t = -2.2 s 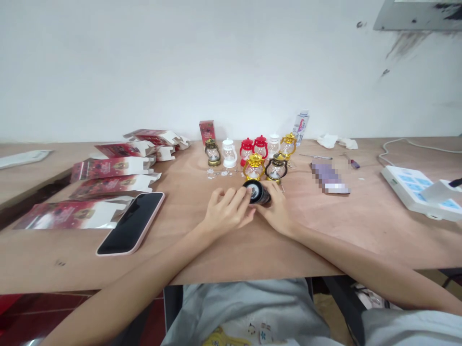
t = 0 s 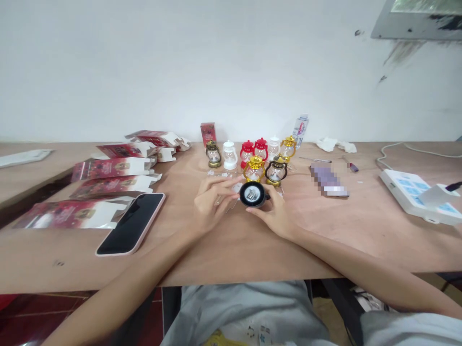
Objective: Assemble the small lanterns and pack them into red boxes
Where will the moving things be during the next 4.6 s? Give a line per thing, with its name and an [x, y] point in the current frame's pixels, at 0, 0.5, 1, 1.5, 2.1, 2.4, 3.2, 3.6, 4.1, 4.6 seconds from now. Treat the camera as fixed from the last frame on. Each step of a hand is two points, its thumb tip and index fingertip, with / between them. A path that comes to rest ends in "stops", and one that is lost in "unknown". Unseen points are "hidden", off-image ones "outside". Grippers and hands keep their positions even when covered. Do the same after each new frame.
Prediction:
black mini lantern: [254, 194] [254, 194] [254, 196] [252, 199] [250, 202] [250, 203] [249, 208] [255, 194] [256, 190] [255, 196]
small white battery cover: [237, 188] [236, 195] [244, 199] [247, 200] [246, 204] [245, 205] [246, 210] hidden hidden hidden
left hand: [236, 195]/[234, 195] [242, 201]/[239, 191] [244, 198]/[243, 197] [246, 201]/[248, 198] [243, 199]/[248, 199] [245, 199]/[249, 201] [252, 208]/[243, 205] [236, 185]/[239, 183] [238, 202]/[237, 197] [239, 200]/[237, 196]
right hand: [248, 209]/[255, 187] [247, 209]/[254, 189] [247, 210]/[253, 189] [246, 210]/[250, 192] [246, 212]/[248, 193] [247, 212]/[248, 193] [252, 210]/[247, 196] [247, 209]/[255, 187] stops

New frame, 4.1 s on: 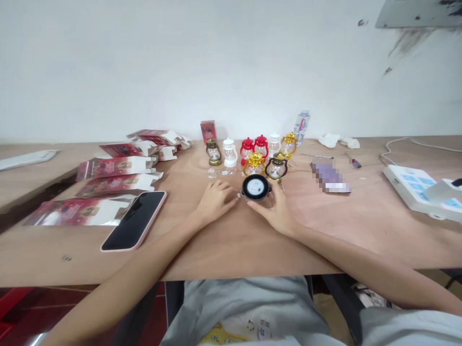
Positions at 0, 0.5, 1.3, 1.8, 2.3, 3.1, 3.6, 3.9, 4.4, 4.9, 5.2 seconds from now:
black mini lantern: [256, 187] [254, 193] [254, 193] [254, 193] [241, 198] [241, 198] [247, 195] [252, 198] stops
left hand: [238, 199]/[237, 194] [239, 197]/[237, 194] [237, 195]/[236, 197] [238, 185]/[236, 195] [222, 179]/[222, 188] [223, 182]/[222, 190] [232, 183]/[231, 192] [235, 181]/[236, 187] [246, 195]/[248, 192] [243, 194]/[244, 193] [239, 192]/[231, 200]
right hand: [250, 203]/[258, 182] [248, 205]/[256, 184] [247, 206]/[255, 185] [248, 208]/[260, 184] [257, 210]/[254, 200] [259, 206]/[251, 208] [248, 220]/[254, 188] [254, 211]/[259, 192] [253, 206]/[255, 188] stops

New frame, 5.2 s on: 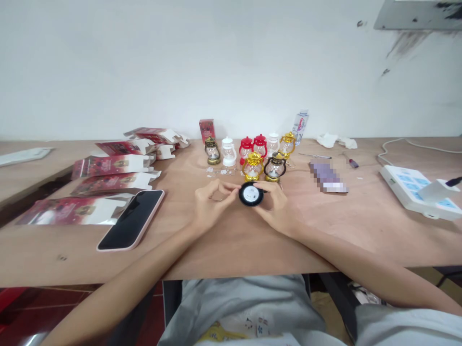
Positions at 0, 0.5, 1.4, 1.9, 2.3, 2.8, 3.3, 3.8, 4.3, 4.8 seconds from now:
left hand: [238, 191]/[230, 199] [245, 201]/[240, 200] [241, 201]/[253, 197] [241, 199]/[247, 194] [241, 200]/[249, 197] [243, 200]/[248, 198] [238, 200]/[248, 201] [242, 201]/[246, 200] stops
right hand: [253, 201]/[254, 187] [252, 203]/[252, 189] [253, 203]/[251, 189] [253, 204]/[251, 190] [253, 203]/[250, 190] stops

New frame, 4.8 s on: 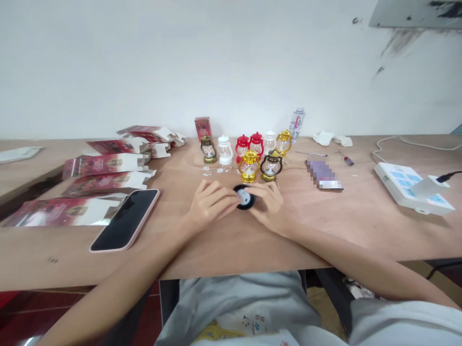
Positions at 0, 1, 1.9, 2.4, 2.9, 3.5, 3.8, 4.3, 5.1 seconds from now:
black mini lantern: [245, 197] [245, 191] [264, 178] [249, 193] [242, 204] [244, 205] [246, 203] [248, 201] [245, 206]
left hand: [238, 201]/[241, 200] [238, 204]/[241, 191] [234, 193]/[236, 188] [221, 194]/[220, 198] [216, 170]/[212, 173] [217, 170]/[212, 174] [217, 170]/[213, 174] [218, 170]/[215, 173] [224, 180]/[223, 184]
right hand: [251, 202]/[243, 191] [242, 207]/[251, 177] [263, 188]/[270, 170] [258, 179]/[247, 183] [244, 200]/[239, 199] [247, 196]/[239, 203] [249, 195]/[238, 199] [251, 193]/[238, 197] [250, 201]/[239, 197]

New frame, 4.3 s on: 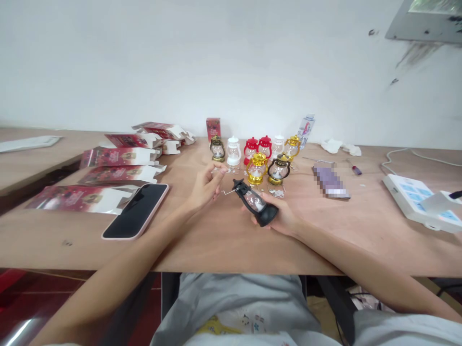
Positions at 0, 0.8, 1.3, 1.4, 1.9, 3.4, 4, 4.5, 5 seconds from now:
black mini lantern: [255, 202] [253, 206] [250, 210] [250, 210] [249, 211] [243, 199] stops
left hand: [229, 169]/[225, 172] [234, 179]/[231, 183] [237, 187]/[235, 191] [237, 187]/[235, 190] [236, 187]/[233, 192] [245, 208]/[248, 185] [214, 197]/[217, 180] [154, 176]/[153, 164] [160, 158]/[158, 145]
right hand: [259, 194]/[246, 197] [258, 202]/[247, 197] [256, 208]/[243, 201] [256, 208]/[243, 202] [256, 209]/[243, 200] [245, 213]/[250, 193] [245, 211]/[248, 190] [247, 211]/[250, 190] [244, 216]/[248, 190]

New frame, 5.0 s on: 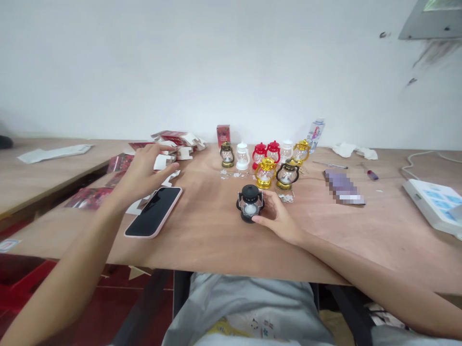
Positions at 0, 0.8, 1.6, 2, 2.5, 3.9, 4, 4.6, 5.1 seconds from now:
black mini lantern: [250, 203] [250, 203] [250, 203] [250, 202] [250, 202] [229, 180] stops
flattened red cardboard box: [175, 136] [175, 136] [175, 136] [175, 136] [179, 138] [175, 119] [176, 118] [178, 175] [175, 177]
right hand: [253, 219]/[257, 194] [253, 218]/[258, 193] [253, 220]/[256, 192] [253, 220]/[256, 191] [253, 219]/[257, 190] [228, 188]/[230, 172] [229, 188]/[233, 171] [229, 187]/[232, 187] [228, 177]/[229, 181]

